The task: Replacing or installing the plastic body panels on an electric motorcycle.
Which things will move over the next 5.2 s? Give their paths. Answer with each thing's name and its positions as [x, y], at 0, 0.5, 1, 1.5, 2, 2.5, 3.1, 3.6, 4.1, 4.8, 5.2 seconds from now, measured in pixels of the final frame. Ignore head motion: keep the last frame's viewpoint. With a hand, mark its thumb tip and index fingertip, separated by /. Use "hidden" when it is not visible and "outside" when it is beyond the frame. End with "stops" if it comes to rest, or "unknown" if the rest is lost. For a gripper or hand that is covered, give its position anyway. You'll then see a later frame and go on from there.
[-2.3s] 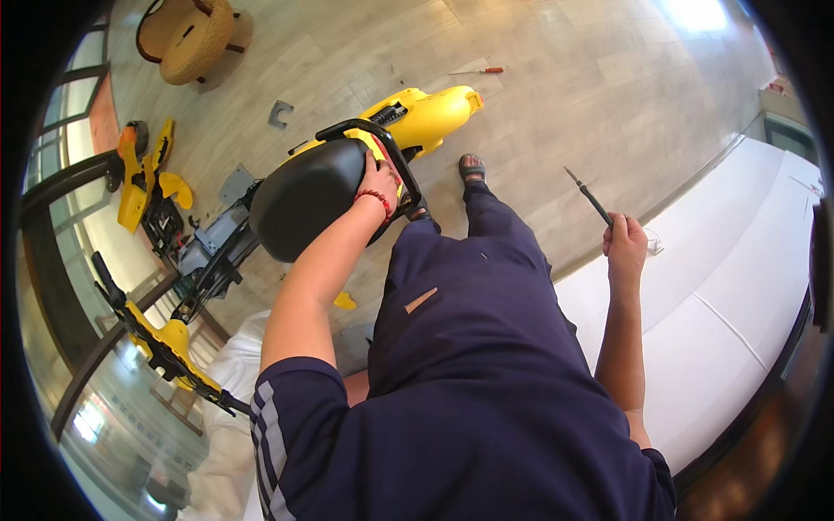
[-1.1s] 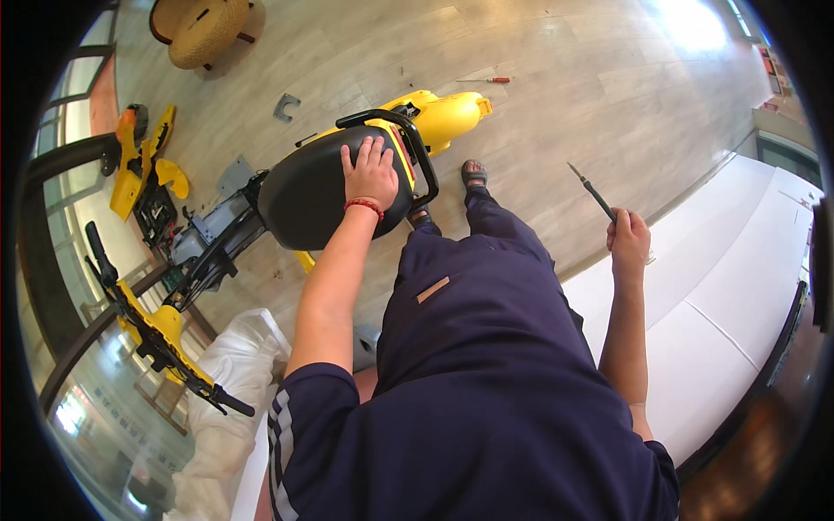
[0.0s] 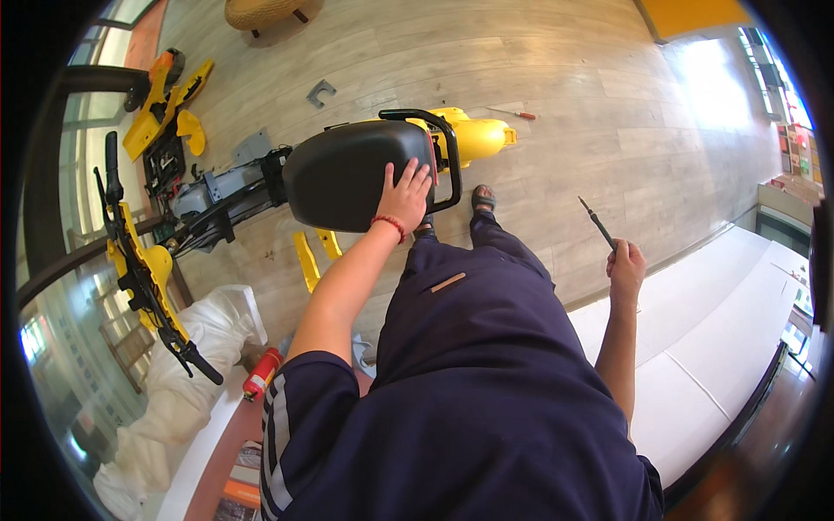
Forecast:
black L-shaped socket wrench: [601, 227] [569, 295] [591, 296] [604, 315] hidden hidden [660, 102] [640, 62] [597, 10] outside outside
left hand: [422, 195]/[427, 177] [423, 204]/[429, 188] [460, 204]/[457, 201] [473, 227]/[467, 228] [494, 220]/[491, 226] [510, 127]/[505, 131] [563, 143]/[560, 152] [569, 129]/[567, 135] [519, 66]/[520, 73] [491, 90]/[491, 98] [423, 6]/[424, 13]
right hand: [621, 241]/[612, 242] [580, 297]/[574, 306] [599, 300]/[593, 308] [609, 309]/[605, 318] [642, 243]/[640, 251] [662, 175]/[661, 181] [665, 99]/[666, 103] [643, 59]/[647, 62] [627, 25]/[631, 28] outside outside

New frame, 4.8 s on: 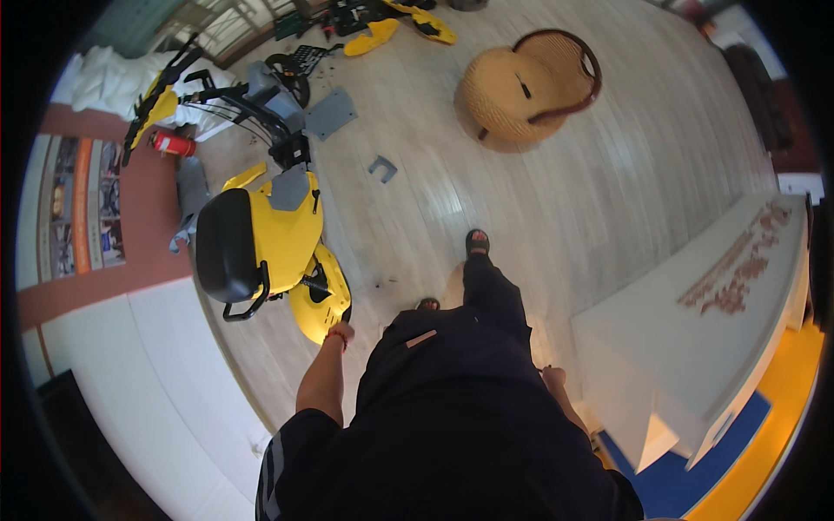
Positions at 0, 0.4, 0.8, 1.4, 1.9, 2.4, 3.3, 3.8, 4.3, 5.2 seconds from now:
black L-shaped socket wrench: [543, 371] [588, 212] [555, 142] [503, 64] [429, 37] [452, 49] [458, 54] [436, 49] [389, 118] [326, 356]
left hand: [347, 337]/[344, 337] [408, 280]/[405, 281] [387, 260]/[390, 268] [394, 223]/[393, 228] [407, 176]/[411, 181] [366, 53]/[370, 56] [395, 166]/[386, 181] [524, 197]/[532, 200] [512, 287]/[510, 284] [483, 408]/[482, 401]
right hand: [546, 368]/[545, 373] [593, 215]/[595, 220] [563, 139]/[567, 143] [504, 56]/[509, 61] [430, 29]/[436, 29] [453, 42]/[460, 42] [460, 45]/[464, 45] [433, 45]/[435, 42] [379, 109]/[377, 107] [320, 353]/[317, 348]

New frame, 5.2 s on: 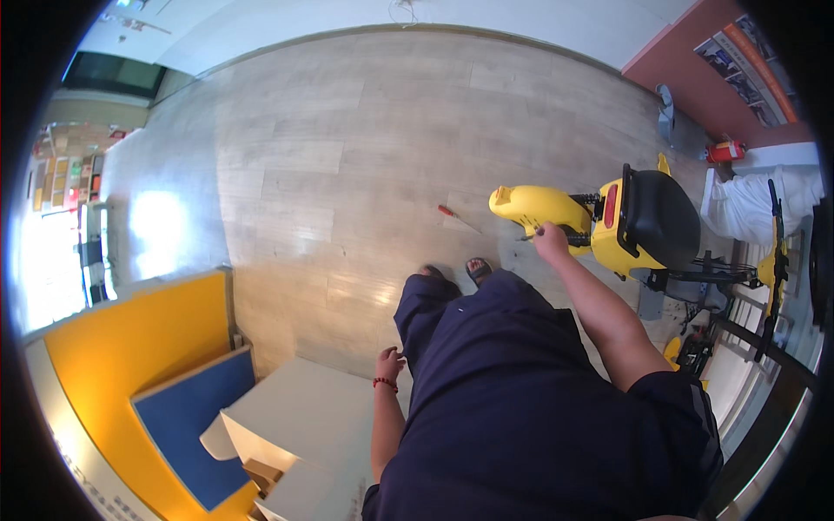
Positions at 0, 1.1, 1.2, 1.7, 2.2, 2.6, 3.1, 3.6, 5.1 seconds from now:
black L-shaped socket wrench: [529, 237] [547, 171] [571, 137] [619, 38] [647, 39] [635, 40] [601, 25] [622, 34] [653, 43]
large gray plastic leg-shield panel with storage pockets: [682, 130] [682, 130] [682, 130] [682, 130] [682, 130] [682, 130] [676, 123] [688, 132] [671, 113]
left hand: [394, 351]/[397, 346] [370, 108]/[372, 112] [415, 72]/[415, 75] [611, 33]/[609, 38] [646, 37]/[641, 39] [637, 40]/[630, 40] [603, 26]/[597, 25] [625, 34]/[618, 33] [646, 44]/[642, 41]
right hand: [538, 237]/[542, 234] [554, 173]/[557, 178] [569, 134]/[574, 141] [624, 38]/[622, 43] [682, 103]/[678, 99] [675, 126]/[667, 126] [665, 122]/[658, 119] [685, 142]/[679, 139] [621, 53]/[613, 49]

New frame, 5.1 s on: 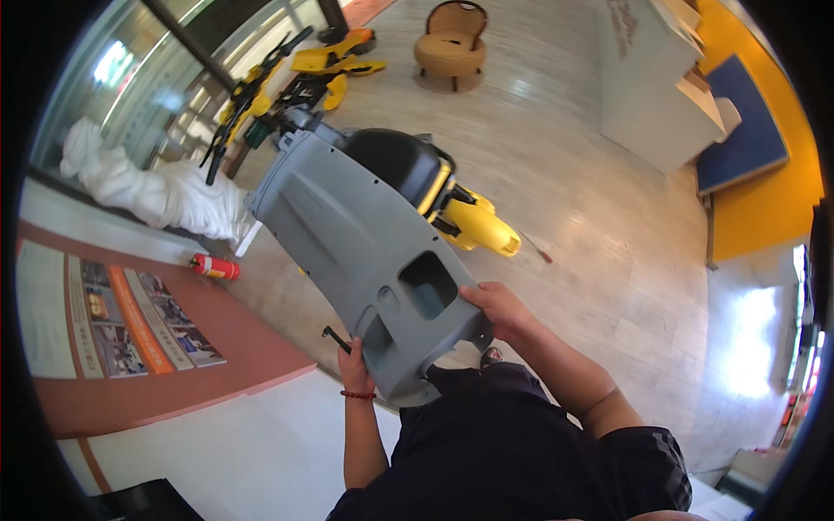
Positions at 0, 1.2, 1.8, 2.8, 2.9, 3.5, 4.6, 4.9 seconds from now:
black L-shaped socket wrench: [340, 341] [542, 139] [545, 101] [476, 53] [474, 53] [456, 42] stops
large gray plastic leg-shield panel with storage pockets: [358, 254] [583, 116] [554, 76] [480, 34] [478, 34] [443, 31] stops
left hand: [356, 338]/[355, 346] [561, 146]/[551, 152] [560, 100]/[556, 107] [491, 48]/[489, 57] [489, 48]/[487, 57] [464, 36]/[466, 42] stops
right hand: [461, 287]/[458, 302] [652, 163]/[640, 166] [618, 78]/[613, 86] [535, 16]/[533, 24] [531, 15]/[529, 23] outside/[482, 5] stops

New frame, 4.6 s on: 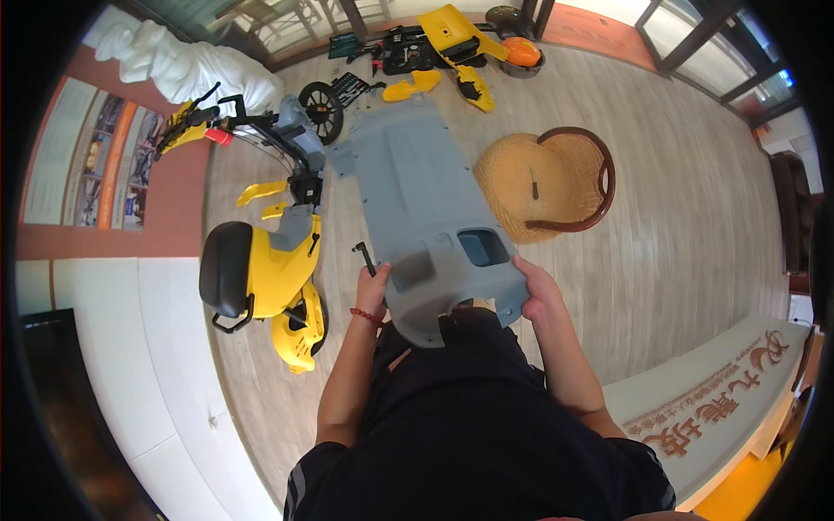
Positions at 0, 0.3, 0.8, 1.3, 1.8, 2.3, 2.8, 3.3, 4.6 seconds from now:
black L-shaped socket wrench: [367, 259] [366, 259] [341, 195] [322, 131] [309, 81] [297, 63] [273, 57] [262, 42] [202, 35]
large gray plastic leg-shield panel with storage pockets: [425, 215] [414, 211] [382, 146] [359, 85] [338, 38] [321, 29] [295, 32] [276, 30] [232, 18]
left hand: [387, 263]/[383, 271] [386, 261]/[381, 268] [360, 196]/[358, 204] [338, 127]/[338, 136] [323, 74]/[321, 79] [310, 53]/[309, 59] [283, 48]/[285, 53] [274, 30]/[269, 35] [218, 33]/[218, 27]
right hand: [517, 255]/[502, 260] [511, 242]/[497, 247] [477, 166]/[470, 174] [450, 86]/[444, 96] [412, 23]/[407, 34] [391, 6]/[385, 16] [364, 2]/[361, 11] outside/[337, 6] [274, 18]/[267, 25]

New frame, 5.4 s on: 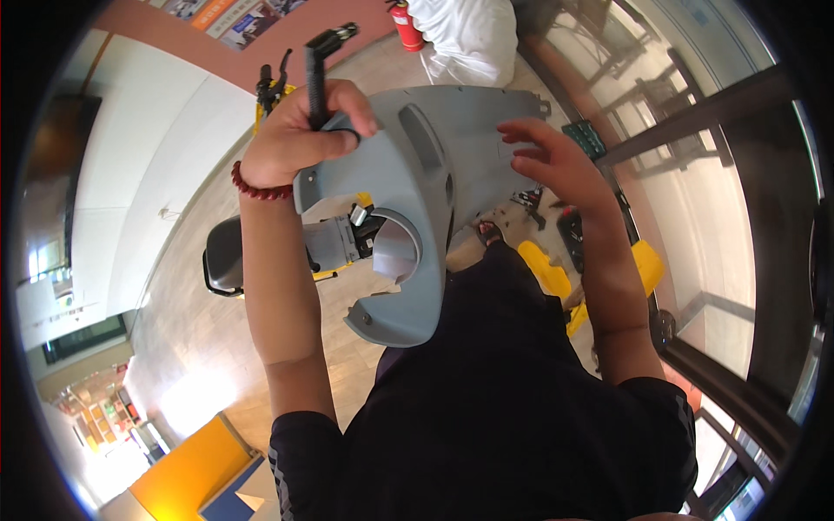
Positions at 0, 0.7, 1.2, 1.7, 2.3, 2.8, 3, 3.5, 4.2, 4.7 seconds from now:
black L-shaped socket wrench: [317, 81] [437, 12] [329, 231] [301, 325] [347, 360] [359, 347] [357, 309] [346, 269] hidden hidden
large gray plastic leg-shield panel with storage pockets: [437, 176] [462, 173] [485, 135] [518, 124] [468, 216] [428, 226] [414, 252] [380, 280] [339, 259] [322, 220]
left hand: [342, 149]/[355, 132] [428, 104]/[450, 97] [239, 51]/[262, 35] [318, 339]/[330, 329] [357, 373]/[365, 371] [366, 355]/[373, 353] [370, 319]/[375, 314] [352, 269]/[357, 257] [300, 246]/[312, 242] [281, 220]/[294, 211]
right hand: [520, 162]/[504, 129] [475, 105]/[430, 64] [550, 91]/[531, 60] [579, 78]/[581, 62] [513, 178]/[524, 167] [467, 233]/[479, 226] [456, 258]/[468, 252] [410, 304]/[418, 294] [352, 289]/[360, 285] [325, 250]/[329, 250]

